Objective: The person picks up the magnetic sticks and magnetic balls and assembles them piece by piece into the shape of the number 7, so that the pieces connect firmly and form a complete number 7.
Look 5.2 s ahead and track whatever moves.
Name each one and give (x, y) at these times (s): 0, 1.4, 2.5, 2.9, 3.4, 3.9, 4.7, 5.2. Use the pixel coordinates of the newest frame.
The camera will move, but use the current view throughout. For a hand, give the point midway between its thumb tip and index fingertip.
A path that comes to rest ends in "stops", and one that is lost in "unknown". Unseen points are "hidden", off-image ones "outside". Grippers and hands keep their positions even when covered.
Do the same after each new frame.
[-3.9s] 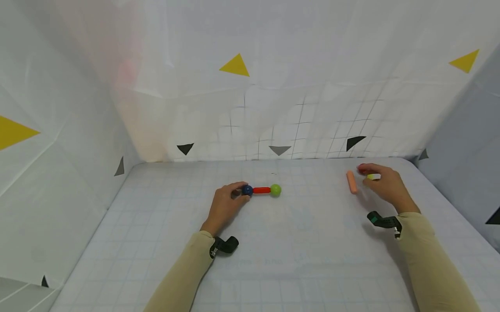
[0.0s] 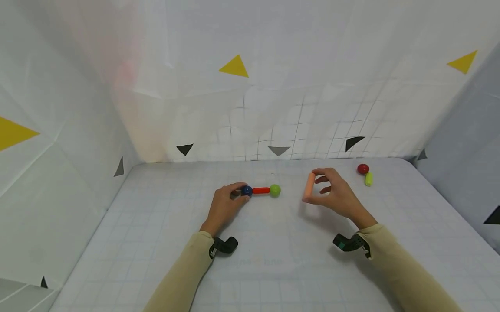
long peach-orange magnetic stick: (309, 186) (290, 198) (275, 209) stops
right hand: (314, 185) (294, 199) (278, 207) (276, 207) (277, 206) (277, 210) stops

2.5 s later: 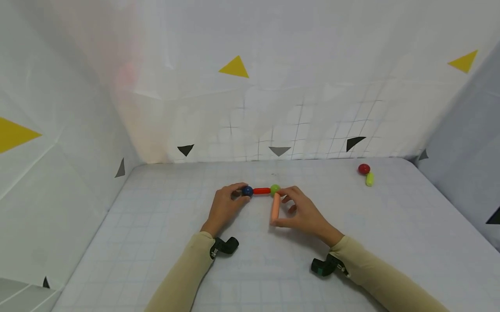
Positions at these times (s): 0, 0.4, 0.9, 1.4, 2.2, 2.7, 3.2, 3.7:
left hand: (254, 192) (254, 192) (254, 192) (254, 192) (254, 192) (254, 184) (275, 201) (279, 204)

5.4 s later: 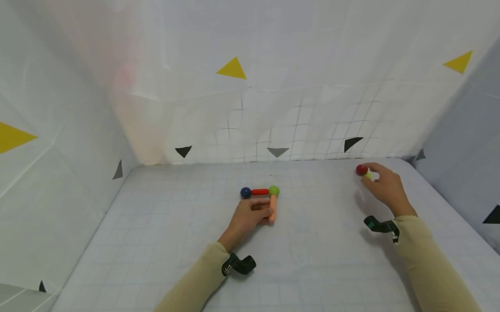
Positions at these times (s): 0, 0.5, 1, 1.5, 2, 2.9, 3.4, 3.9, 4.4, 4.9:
short yellow-green magnetic stick: (368, 176) (368, 176) (367, 180) (366, 181) (364, 182) (362, 179) (360, 175) (360, 174) (358, 174) (353, 175)
red magnetic ball: (362, 170) (362, 170) (362, 170) (362, 170) (365, 172) (360, 172) (364, 179) (359, 185) (354, 194) (354, 194)
right hand: (367, 174) (374, 178) (375, 181) (373, 183) (371, 184) (369, 180) (366, 177) (365, 175) (363, 174) (357, 176)

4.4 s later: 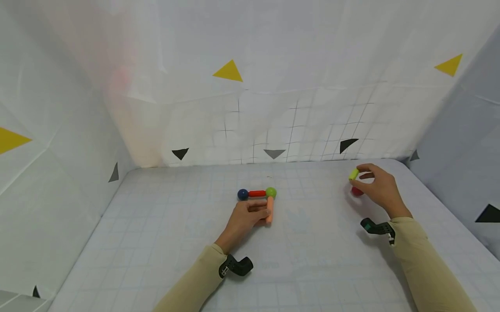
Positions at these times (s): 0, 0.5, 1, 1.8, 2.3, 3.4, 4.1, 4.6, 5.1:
short yellow-green magnetic stick: (354, 174) (348, 176) (338, 177) (320, 184) (311, 190) (292, 205) (282, 216) (274, 225) (270, 233)
right hand: (359, 175) (353, 176) (343, 177) (326, 185) (316, 191) (296, 206) (286, 217) (280, 227) (275, 234)

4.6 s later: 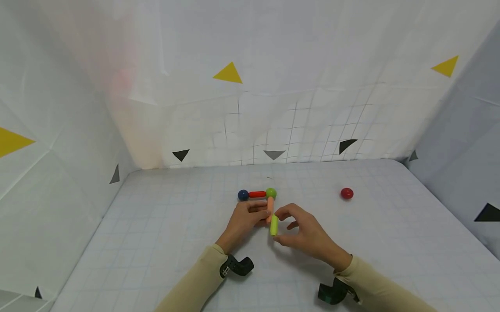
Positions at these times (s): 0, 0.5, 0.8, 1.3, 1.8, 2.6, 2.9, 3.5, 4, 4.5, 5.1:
short yellow-green magnetic stick: (274, 225) (270, 233) stops
left hand: (275, 207) (275, 207) (275, 207) (275, 207) (273, 211) (272, 229) stops
right hand: (280, 227) (275, 234) (275, 235) (273, 234) (274, 234) (274, 234) (284, 218) (331, 183) (351, 184) (351, 192) (352, 193)

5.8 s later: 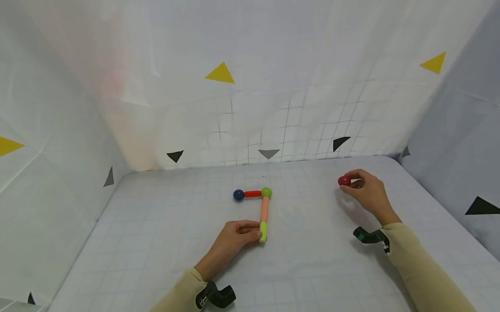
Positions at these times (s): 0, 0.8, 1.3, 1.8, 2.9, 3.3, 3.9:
red magnetic ball: (344, 181) (331, 179) (325, 180) (316, 186) (290, 209) (281, 218) (271, 233)
right hand: (349, 182) (336, 179) (329, 182) (319, 187) (293, 212) (286, 222) (275, 236)

